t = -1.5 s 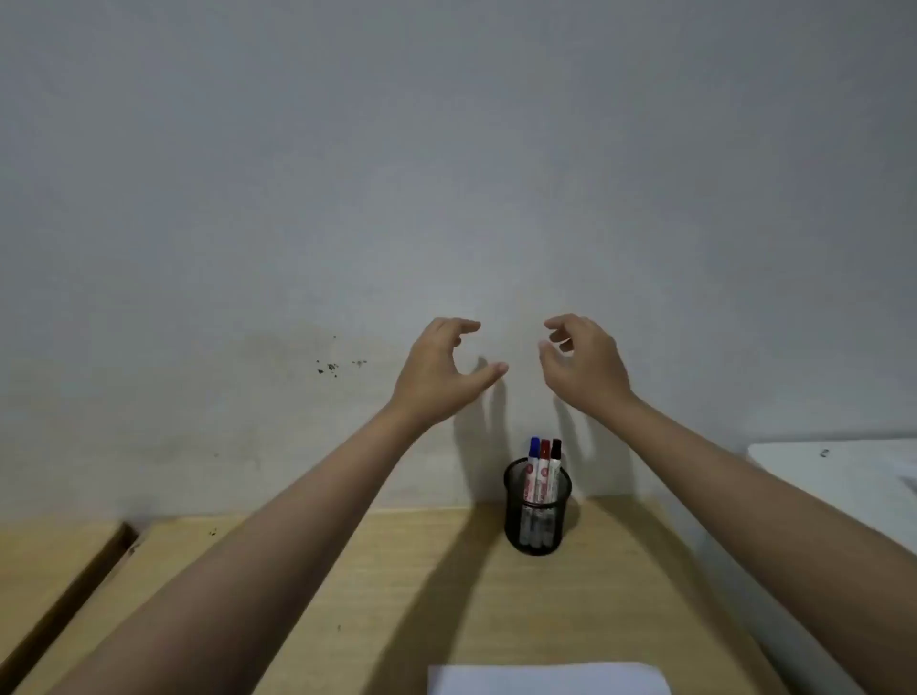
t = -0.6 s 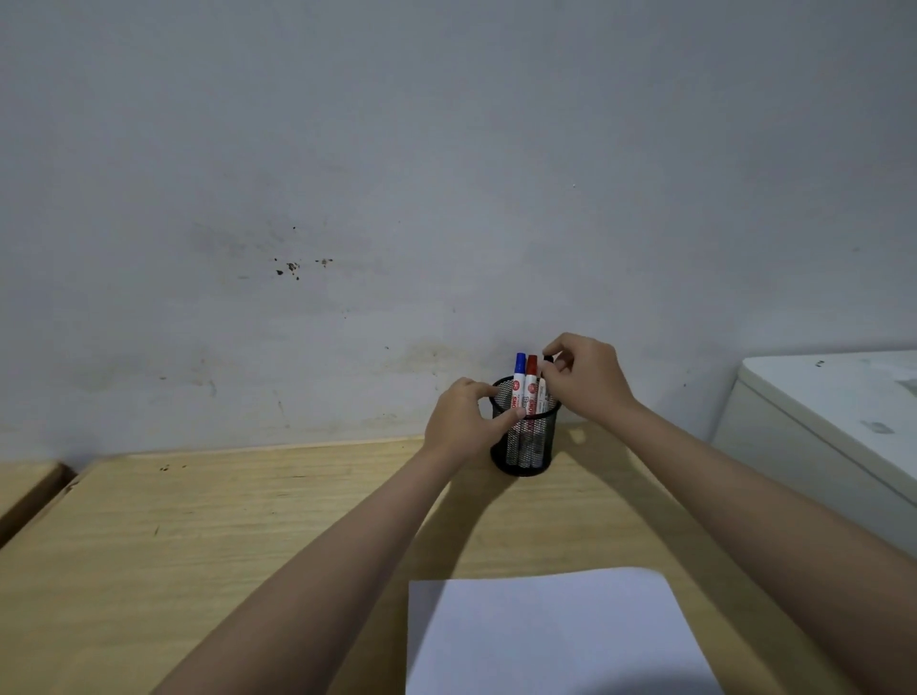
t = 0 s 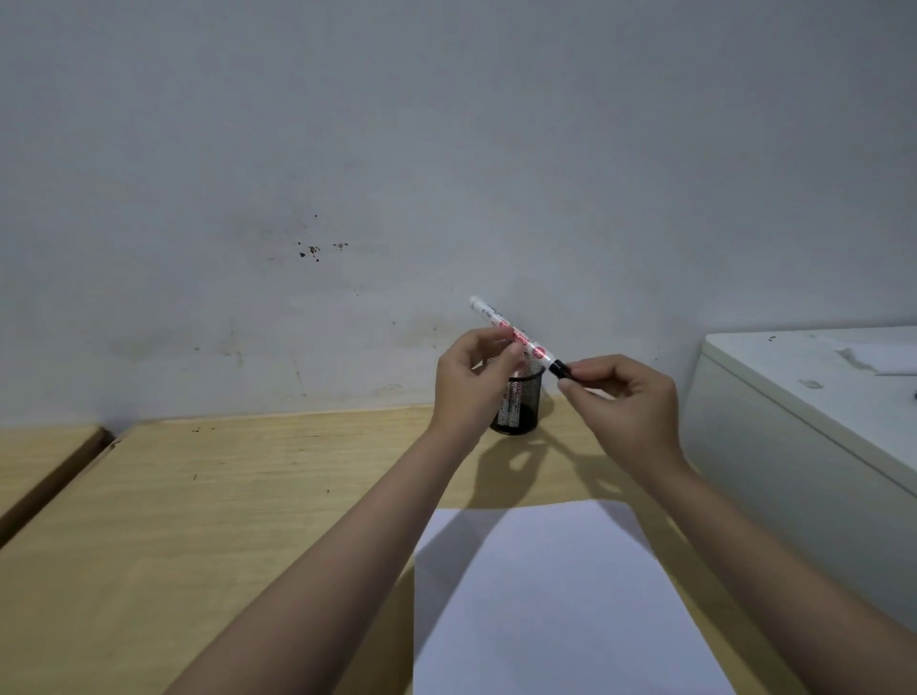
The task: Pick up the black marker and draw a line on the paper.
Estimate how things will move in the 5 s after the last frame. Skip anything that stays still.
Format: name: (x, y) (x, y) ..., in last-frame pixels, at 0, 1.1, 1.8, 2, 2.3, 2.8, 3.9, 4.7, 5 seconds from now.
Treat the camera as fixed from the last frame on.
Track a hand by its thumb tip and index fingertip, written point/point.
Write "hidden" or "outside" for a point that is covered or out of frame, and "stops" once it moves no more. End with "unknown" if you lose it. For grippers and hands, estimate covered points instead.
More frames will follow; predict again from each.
black marker: (519, 337) (519, 377) (500, 389) (525, 376) (524, 400) (503, 437) (455, 479) stops
black marker cap: (560, 370) (455, 414) (451, 418) (430, 433) (421, 460) (422, 468) stops
left hand: (519, 347)/(516, 334) (479, 412)/(476, 403) (450, 422)/(458, 419) (425, 435)/(434, 434) (422, 470)/(425, 459) (418, 480)/(411, 465) (427, 547)/(419, 512) stops
right hand: (564, 383)/(571, 374) (495, 368)/(491, 377) (472, 391)/(466, 398) (498, 373)/(492, 386) (492, 406)/(492, 415) (470, 441)/(478, 446) (432, 481)/(454, 495) stops

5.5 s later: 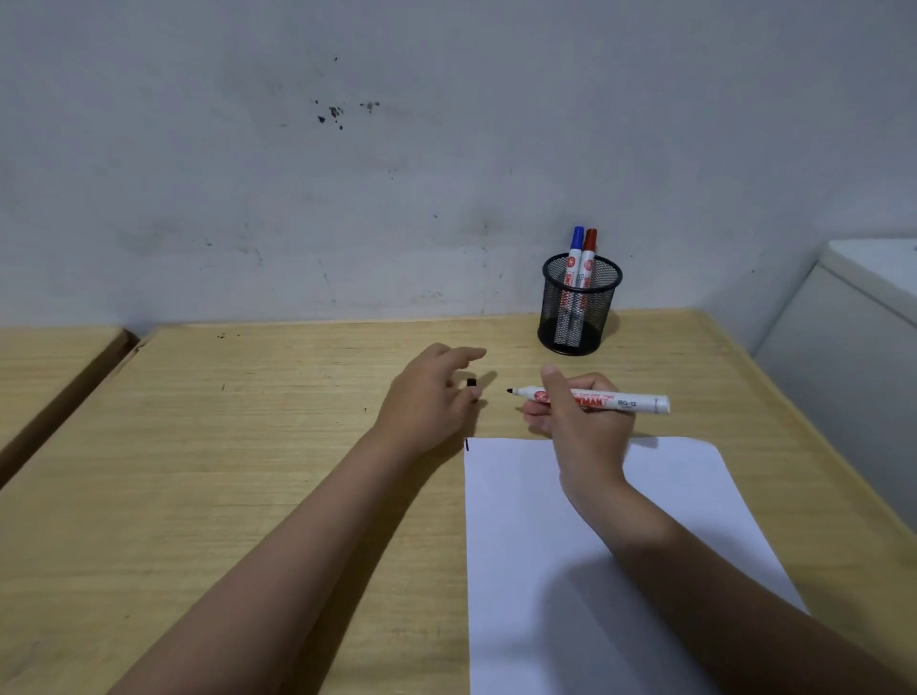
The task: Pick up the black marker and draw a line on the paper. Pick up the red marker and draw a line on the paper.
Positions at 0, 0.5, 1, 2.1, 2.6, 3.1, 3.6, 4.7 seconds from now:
black marker: (590, 400) (638, 357) (643, 354) (562, 304) (639, 195) (609, 274) (594, 283) (594, 283)
red marker: (583, 287) (583, 287) (583, 287) (583, 287) (583, 287) (583, 287) (592, 268) (620, 240)
black marker cap: (471, 384) (503, 353) (522, 364) (513, 294) (658, 152) (614, 237) hidden hidden
left hand: (480, 386)/(484, 354) (496, 358)/(497, 348) (513, 371)/(516, 357) (519, 290)/(511, 270) (589, 271)/(558, 251) (586, 272)/(551, 258) (584, 273)/(553, 277) (583, 297)/(590, 282)
right hand: (547, 363)/(558, 387) (576, 316)/(589, 346) (556, 318)/(580, 345) (537, 317)/(535, 288) (634, 164)/(667, 140) (598, 235)/(601, 217) (579, 244)/(593, 238) (591, 255)/(625, 239)

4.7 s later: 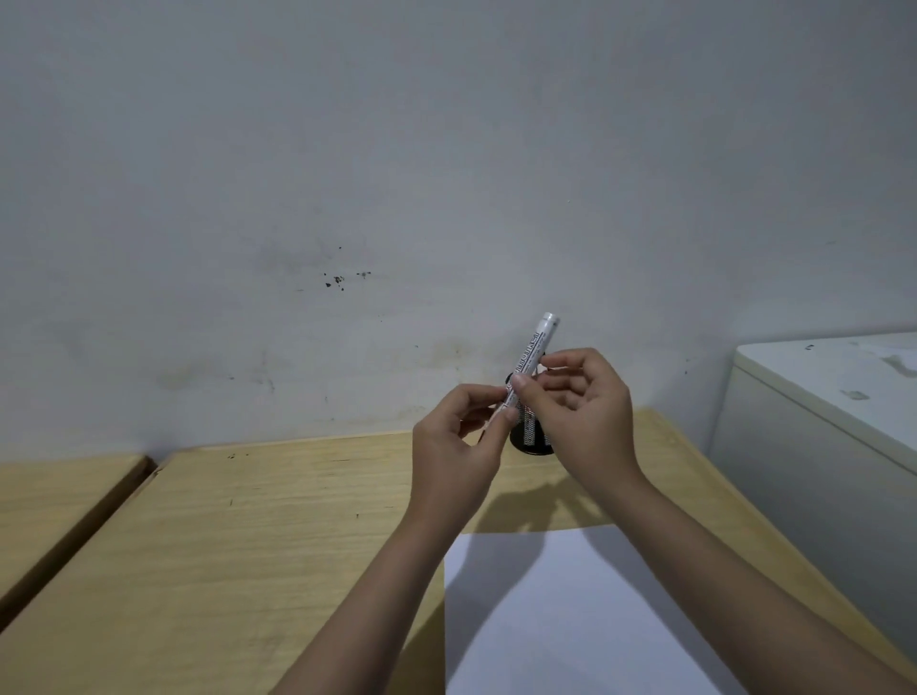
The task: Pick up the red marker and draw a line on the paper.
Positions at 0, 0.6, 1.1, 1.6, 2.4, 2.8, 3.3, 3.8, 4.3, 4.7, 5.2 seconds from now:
red marker: (526, 368) (538, 401) (568, 395) (553, 444) (505, 510) (497, 517) (498, 505) (496, 506) (489, 510) (492, 512) (508, 495)
red marker cap: hidden (481, 441) (475, 459) (432, 491) (441, 503) stops
left hand: (515, 407)/(515, 396) (489, 446)/(489, 428) (467, 457)/(482, 459) (442, 499)/(449, 486) (458, 570)/(450, 529) (458, 571)/(450, 538) (458, 570)/(450, 536) (458, 570)/(450, 538) (457, 571)/(449, 537) (458, 571)/(450, 539) (450, 524)/(443, 488)
right hand: (517, 376)/(541, 364) (507, 400)/(509, 414) (542, 393)/(533, 405) (522, 446)/(523, 452) (469, 499)/(489, 516) (466, 511)/(482, 531) (463, 516)/(478, 519) (472, 513)/(478, 523) (466, 519)/(470, 524) (467, 522)/(475, 532) (487, 492)/(490, 504)

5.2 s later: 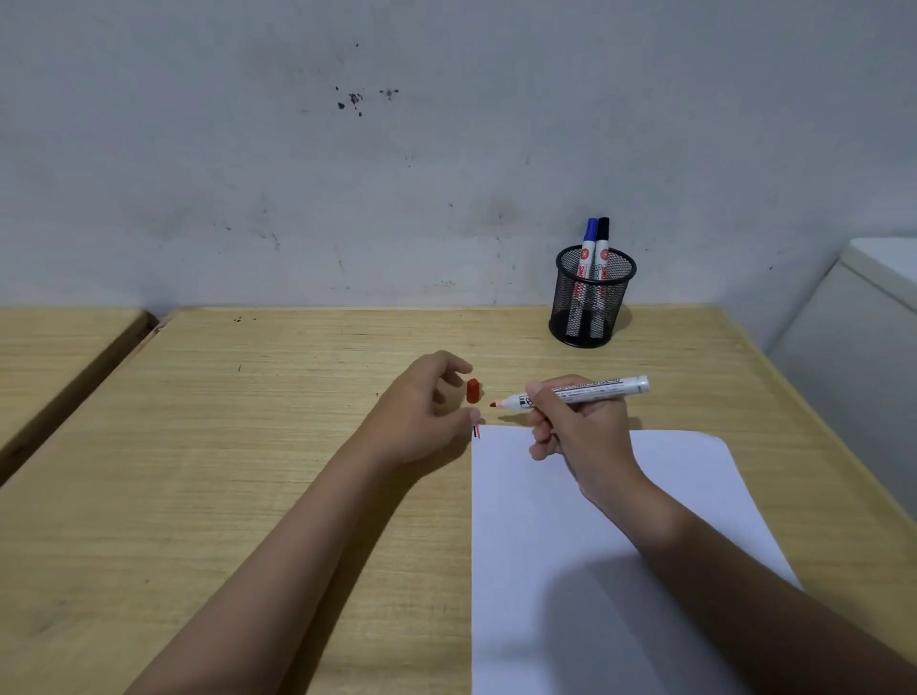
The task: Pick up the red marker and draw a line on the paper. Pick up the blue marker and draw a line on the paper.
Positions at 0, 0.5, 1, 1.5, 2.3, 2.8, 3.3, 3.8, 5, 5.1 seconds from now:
red marker: (570, 394) (628, 365) (637, 354) (589, 323) (658, 193) (626, 247) (618, 263) stops
blue marker: (582, 277) (582, 277) (582, 277) (582, 277) (582, 277) (582, 277) (580, 273) (620, 214) (606, 286) (615, 287)
red marker cap: (473, 390) (497, 366) (518, 357) (506, 317) (652, 170) (625, 226) (615, 231) stops
blue marker cap: (592, 229) (592, 229) (592, 229) (592, 229) (592, 229) (592, 229) (587, 228) (662, 181) (524, 339) (530, 338)
left hand: (482, 414)/(476, 376) (494, 372)/(495, 361) (515, 370)/(517, 353) (509, 317)/(504, 307) (596, 257)/(568, 243) (595, 268)/(567, 255) (595, 266)/(569, 254) (593, 264)/(575, 240) (547, 343)/(552, 318) (549, 345)/(557, 316)
right hand: (528, 385)/(530, 397) (563, 348)/(560, 357) (554, 344)/(551, 351) (543, 326)/(561, 303) (644, 192)/(646, 160) (607, 245)/(607, 203) (591, 244)/(589, 214) (651, 189)/(654, 171) (590, 278)/(581, 295) (580, 289)/(576, 313)

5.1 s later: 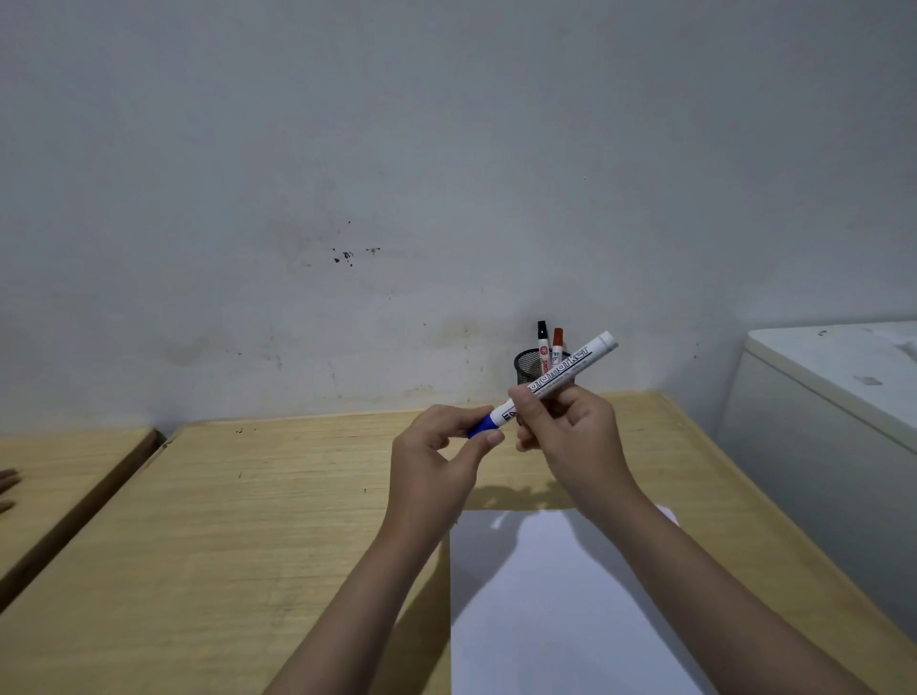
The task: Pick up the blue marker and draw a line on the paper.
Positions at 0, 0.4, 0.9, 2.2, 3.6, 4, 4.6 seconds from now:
blue marker: (545, 384) (604, 358) (573, 404) (506, 488) (538, 471) (559, 437) (557, 416)
blue marker cap: (481, 427) (459, 444) (448, 476) (444, 477) (447, 478) (471, 441) (484, 421)
left hand: (499, 433)/(501, 409) (460, 450)/(470, 436) (442, 480)/(457, 474) (461, 537)/(459, 512) (444, 481)/(461, 463) (469, 448)/(471, 436) (483, 428)/(485, 416)
right hand: (517, 387)/(518, 405) (574, 356)/(566, 373) (546, 405)/(540, 420) (481, 497)/(482, 503) (510, 466)/(510, 472) (526, 425)/(524, 430) (512, 410)/(515, 411)

